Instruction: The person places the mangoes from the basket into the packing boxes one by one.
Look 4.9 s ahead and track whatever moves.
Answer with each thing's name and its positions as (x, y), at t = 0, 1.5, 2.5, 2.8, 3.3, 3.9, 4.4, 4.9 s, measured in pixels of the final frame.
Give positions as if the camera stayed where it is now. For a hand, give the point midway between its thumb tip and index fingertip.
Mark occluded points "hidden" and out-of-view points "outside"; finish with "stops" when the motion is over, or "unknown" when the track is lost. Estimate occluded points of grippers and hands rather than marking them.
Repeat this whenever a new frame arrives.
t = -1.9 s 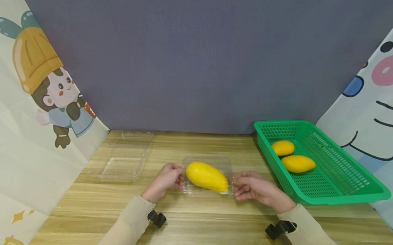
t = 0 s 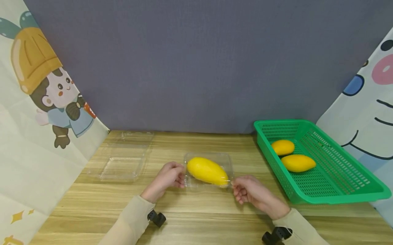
clear plastic clamshell box: (208, 171) (207, 167) (208, 167) (208, 167) (208, 166) (208, 165) (209, 164) (210, 162)
long yellow mango: (208, 171) (207, 168) (207, 167) (207, 168) (207, 167) (208, 167) (209, 165) (210, 164)
left hand: (185, 170) (186, 182) (185, 182) (185, 182) (186, 182) (188, 180) (186, 176) (182, 171)
right hand: (235, 189) (232, 184) (232, 185) (232, 181) (234, 173) (213, 171) stops

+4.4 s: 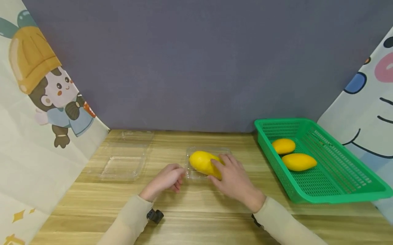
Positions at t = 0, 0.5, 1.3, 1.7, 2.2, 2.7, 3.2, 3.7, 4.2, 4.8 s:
clear plastic clamshell box: (209, 163) (210, 162) (212, 158) (214, 155) (215, 153) (216, 153) (217, 151) (218, 151) (219, 150) (221, 148)
long yellow mango: (209, 165) (210, 163) (211, 159) (213, 155) (214, 153) (215, 153) (216, 151) (217, 151) (218, 150) (220, 149)
left hand: (186, 176) (182, 170) (159, 162) (142, 158) (131, 154) (115, 154) (105, 153) (98, 153) (95, 160) (98, 159)
right hand: (211, 170) (212, 168) (214, 163) (216, 159) (217, 157) (219, 156) (220, 155) (221, 154) (222, 153) (224, 151)

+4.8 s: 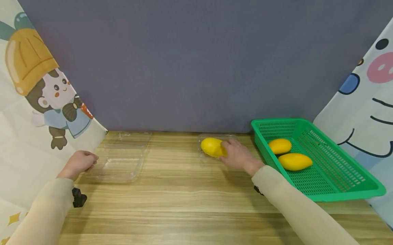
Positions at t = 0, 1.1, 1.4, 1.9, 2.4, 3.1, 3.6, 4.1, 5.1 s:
clear plastic clamshell box: (123, 157) (132, 157) (136, 157) (141, 157) (145, 159) (149, 160) (152, 161) (155, 163) (157, 163)
left hand: (96, 160) (108, 159) (110, 159) (114, 159) (118, 161) (123, 162) (126, 164) (129, 165) (132, 166)
right hand: (222, 151) (233, 141) (240, 139) (246, 134) (257, 134) (267, 132) (270, 132) (271, 134) (274, 143)

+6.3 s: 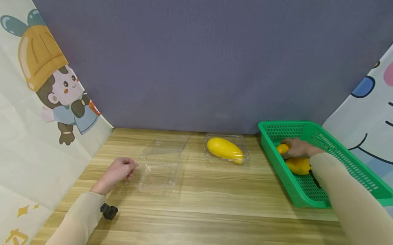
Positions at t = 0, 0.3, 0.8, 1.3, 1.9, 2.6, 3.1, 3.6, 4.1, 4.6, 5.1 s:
clear plastic clamshell box: (162, 161) (162, 161) (163, 162) (164, 163) (165, 165) (166, 165) (168, 165) (169, 166) (170, 166) stops
small orange-yellow mango: (287, 150) (287, 151) (288, 151) (289, 148) (290, 145) (289, 140) (283, 135) (276, 133) (267, 135) (259, 137) (250, 138)
left hand: (137, 166) (137, 166) (137, 166) (138, 166) (140, 165) (141, 167) (142, 167) (143, 168) (145, 168) stops
right hand: (283, 151) (283, 151) (284, 147) (286, 145) (286, 140) (286, 136) (280, 130) (271, 130) (262, 132) (253, 137) (244, 137)

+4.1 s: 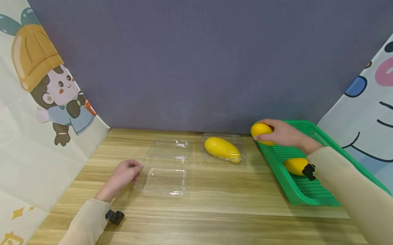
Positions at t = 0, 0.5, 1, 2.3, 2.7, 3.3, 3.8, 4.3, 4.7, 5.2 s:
small orange-yellow mango: (263, 134) (255, 136) (247, 137) (227, 139) (218, 141) (207, 143) (197, 145) (189, 151) (185, 156) (179, 163)
left hand: (142, 168) (142, 170) (143, 170) (146, 171) (146, 170) (147, 171) (148, 172) (149, 173) stops
right hand: (258, 131) (249, 136) (241, 137) (221, 140) (212, 143) (201, 145) (192, 148) (184, 154) (180, 160) (174, 166)

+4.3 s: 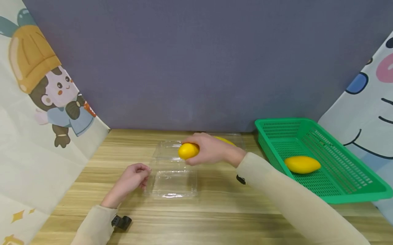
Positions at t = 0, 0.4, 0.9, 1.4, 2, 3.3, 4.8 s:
small orange-yellow mango: (190, 151) (185, 156) (179, 163) (175, 171) (173, 180) (170, 183) (167, 182)
right hand: (184, 154) (180, 160) (174, 166) (171, 175) (169, 184) (170, 185) (169, 179)

